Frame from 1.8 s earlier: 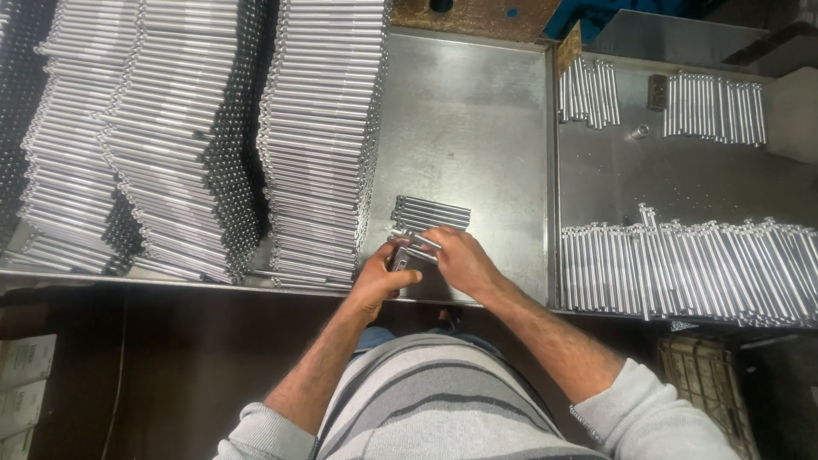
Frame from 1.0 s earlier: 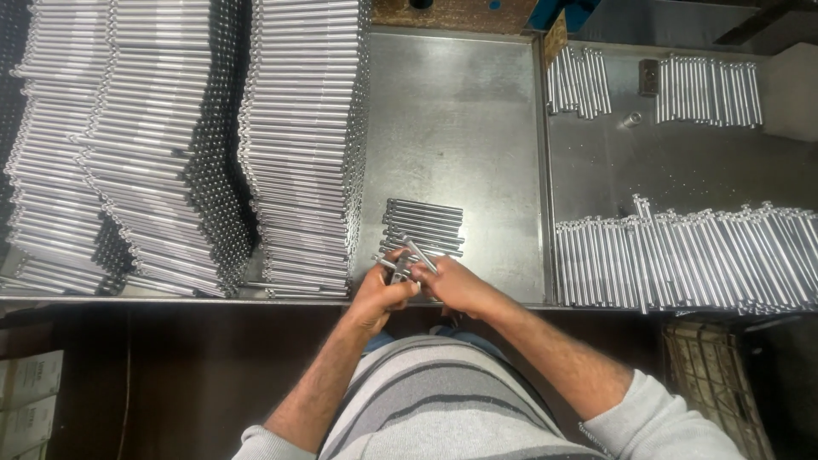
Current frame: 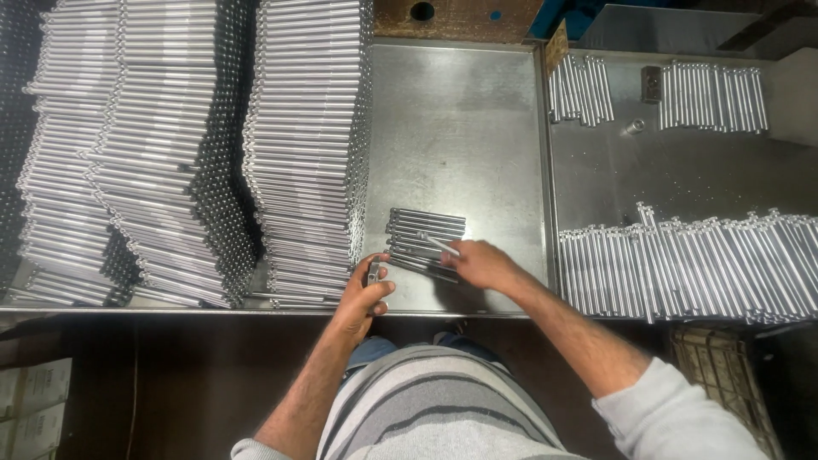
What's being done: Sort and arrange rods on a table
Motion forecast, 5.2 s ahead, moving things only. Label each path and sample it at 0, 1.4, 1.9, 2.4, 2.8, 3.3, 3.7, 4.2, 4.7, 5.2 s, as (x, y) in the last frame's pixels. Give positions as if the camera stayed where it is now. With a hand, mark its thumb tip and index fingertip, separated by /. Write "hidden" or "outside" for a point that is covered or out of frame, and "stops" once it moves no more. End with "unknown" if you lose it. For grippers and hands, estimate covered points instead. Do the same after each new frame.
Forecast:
small metal gauge block: (373, 275) (394, 256) (387, 269) (403, 273) stops
bunch of steel rods: (441, 245) (418, 255) (417, 199) hidden hidden hidden hidden hidden hidden hidden
left hand: (394, 287)/(386, 258) (427, 270)/(413, 236) (412, 289)/(398, 251) (419, 294)/(407, 241) (416, 294)/(403, 246) (410, 290)/(400, 246) (410, 290)/(396, 243) (408, 292)/(396, 244) stops
right hand: (440, 264)/(446, 262) (430, 264)/(423, 269) (423, 216)/(428, 198) (425, 260)/(431, 210) (480, 219)/(492, 189) (625, 238)/(676, 216) (611, 238)/(671, 215) (610, 254)/(666, 228) (618, 258)/(637, 242) (642, 220)/(650, 213)

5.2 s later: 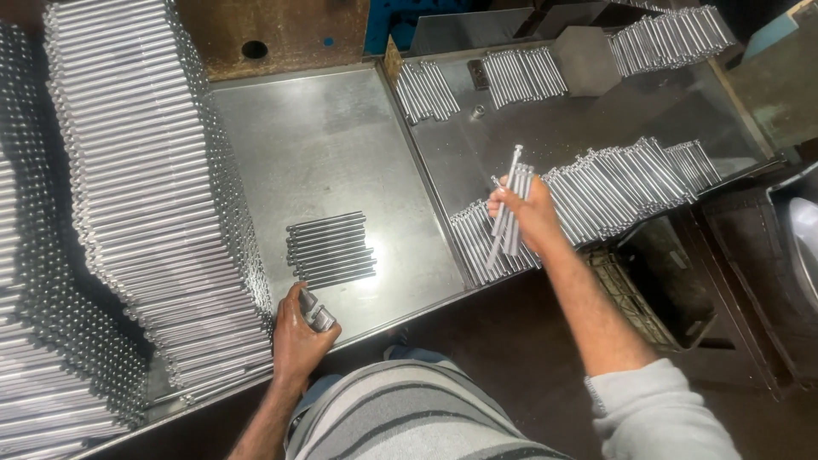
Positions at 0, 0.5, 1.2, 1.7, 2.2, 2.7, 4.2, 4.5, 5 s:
small metal gauge block: (316, 310) (320, 312) (314, 299) (308, 313) (299, 313) (326, 312) (320, 315) (309, 312) (290, 323)
bunch of steel rods: (511, 208) (428, 227) (350, 247) (329, 259) (419, 240) (424, 224) (332, 295) (338, 281) (334, 252)
single steel rod: hidden hidden hidden hidden (391, 231) (406, 198) (492, 169) stops
left hand: (333, 329)/(304, 284) (337, 332)/(309, 284) (290, 267)/(318, 269) (286, 281)/(308, 293) (321, 301)/(302, 291) (346, 322)/(311, 288) (301, 276)/(321, 298) (294, 292)/(315, 291) (257, 293)/(295, 300)
right hand: (502, 189)/(506, 181) (410, 226)/(410, 218) (355, 258)/(356, 254) (330, 274)/(334, 273) (408, 253)/(402, 246) (407, 240)/(404, 227) (352, 294)/(344, 289) (344, 295)/(350, 298) (330, 271)/(332, 275)

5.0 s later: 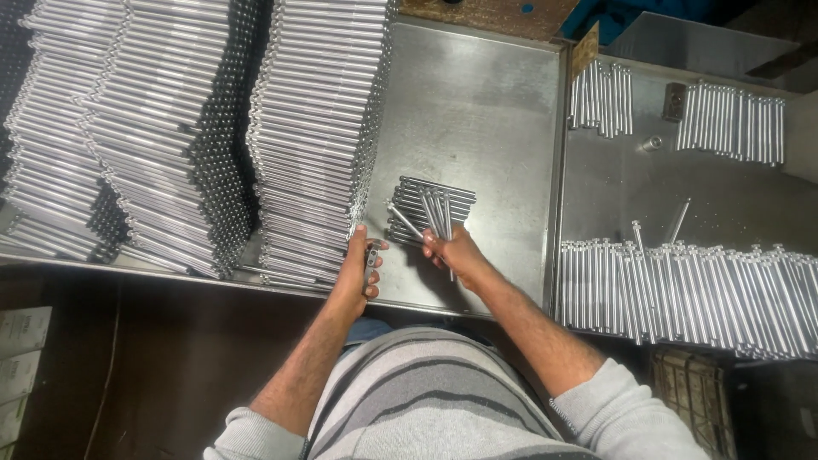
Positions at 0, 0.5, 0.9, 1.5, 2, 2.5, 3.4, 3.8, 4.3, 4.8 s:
small metal gauge block: (371, 264) (396, 260) (390, 255) (379, 258) (394, 255) (391, 253) (391, 253) (396, 258) (378, 264) (401, 256)
bunch of steel rods: (436, 220) (416, 238) (417, 240) (425, 227) (417, 229) (424, 234) (424, 216) (421, 226) (435, 207) (408, 245)
left hand: (357, 224)/(383, 246) (392, 227)/(401, 248) (387, 228)/(399, 244) (371, 215)/(382, 244) (392, 218)/(403, 241) (389, 220)/(404, 238) (387, 217)/(406, 238) (392, 220)/(409, 243) (371, 226)/(395, 248) (401, 229)/(408, 245)
right hand: (424, 235)/(424, 240) (417, 255)/(418, 255) (425, 256)/(423, 258) (416, 241)/(417, 249) (428, 241)/(421, 236) (427, 251)/(424, 248) (434, 231)/(430, 228) (440, 238)/(428, 238) (444, 220)/(435, 218) (411, 256)/(409, 262)

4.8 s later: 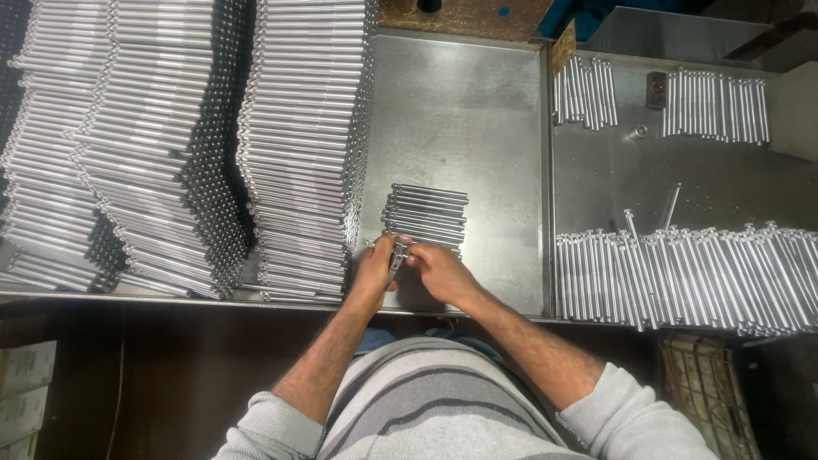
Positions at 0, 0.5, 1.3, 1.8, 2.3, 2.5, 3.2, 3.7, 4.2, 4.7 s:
small metal gauge block: (397, 261) (387, 264) (394, 276) (396, 278) (395, 277) (394, 282) (399, 285) stops
single steel rod: (672, 206) (672, 206) (674, 217) (668, 220) (654, 142) (661, 132) (604, 175) stops
left hand: (395, 235)/(404, 250) (387, 230)/(404, 241) (413, 292)/(390, 246) (416, 289)/(390, 250) (415, 285)/(385, 249) (415, 292)/(384, 253) (419, 297)/(394, 253) (419, 297)/(399, 253) stops
right hand: (408, 260)/(406, 267) (418, 261)/(414, 271) (670, 193)/(677, 197) (658, 201)/(665, 206) (643, 135)/(644, 135) (647, 134)/(654, 123) (605, 155)/(623, 132) (604, 267)/(660, 251) (579, 279)/(604, 271) (595, 252)/(604, 243)

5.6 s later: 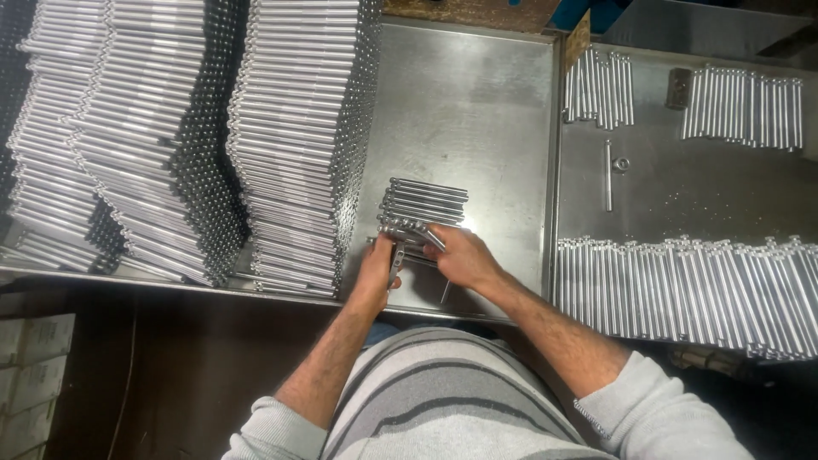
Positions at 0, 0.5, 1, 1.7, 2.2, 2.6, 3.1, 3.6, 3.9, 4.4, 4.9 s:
small metal gauge block: (396, 261) (378, 259) (359, 270) (376, 262) (361, 272) (380, 266) (378, 260) (357, 275) (367, 281) stops
bunch of steel rods: (421, 235) (421, 236) (426, 223) (411, 226) (420, 243) (400, 228) (408, 242) (415, 243) (409, 231) (412, 245) (416, 235)
left hand: (384, 228)/(395, 249) (373, 222)/(390, 239) (345, 235)/(372, 250) (368, 226)/(380, 252) (354, 238)/(370, 255) (369, 230)/(389, 251) (371, 234)/(384, 247) (339, 238)/(369, 256) (352, 244)/(380, 263) (367, 243)/(382, 262) (352, 239)/(385, 261)
right hand: (428, 255)/(426, 252) (424, 253)/(425, 256) (432, 247)/(436, 248) (422, 243)/(415, 242) (425, 264)/(431, 265) (414, 241)/(406, 231) (412, 251)/(409, 252) (402, 258)/(399, 260) (415, 243)/(416, 232) (420, 258)/(414, 248) (423, 252)/(419, 245)

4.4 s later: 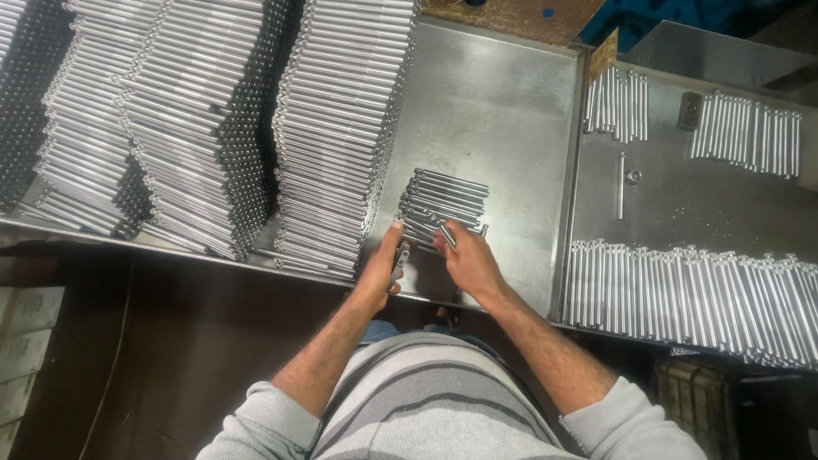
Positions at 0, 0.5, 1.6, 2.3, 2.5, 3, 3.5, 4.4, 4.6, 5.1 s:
small metal gauge block: (400, 262) (394, 261) (400, 245) (392, 245) (402, 239) (416, 241) (414, 242) (403, 254) (403, 250) (411, 257)
bunch of steel rods: (436, 230) (440, 221) (435, 241) (441, 195) (434, 206) (435, 211) (430, 245) hidden hidden hidden
single steel rod: (483, 233) (483, 233) (483, 233) (483, 233) (483, 233) (483, 233) (483, 233) (483, 233) (533, 224) (458, 216)
left hand: (396, 223)/(405, 245) (381, 219)/(408, 244) (423, 261)/(418, 229) (410, 256)/(405, 229) (428, 251)/(419, 217) (435, 259)/(426, 222) (438, 261)/(432, 229) (422, 272)/(410, 229) (424, 267)/(410, 229) (416, 214)/(428, 240)
right hand: (443, 243)/(437, 234) (445, 238)/(441, 231) (431, 247)/(432, 262) (457, 202)/(447, 196) (445, 215)/(442, 212) (448, 220)/(448, 230) (438, 253)/(443, 268) (465, 270)/(494, 229) (482, 282)/(497, 238) (444, 249)/(433, 245)

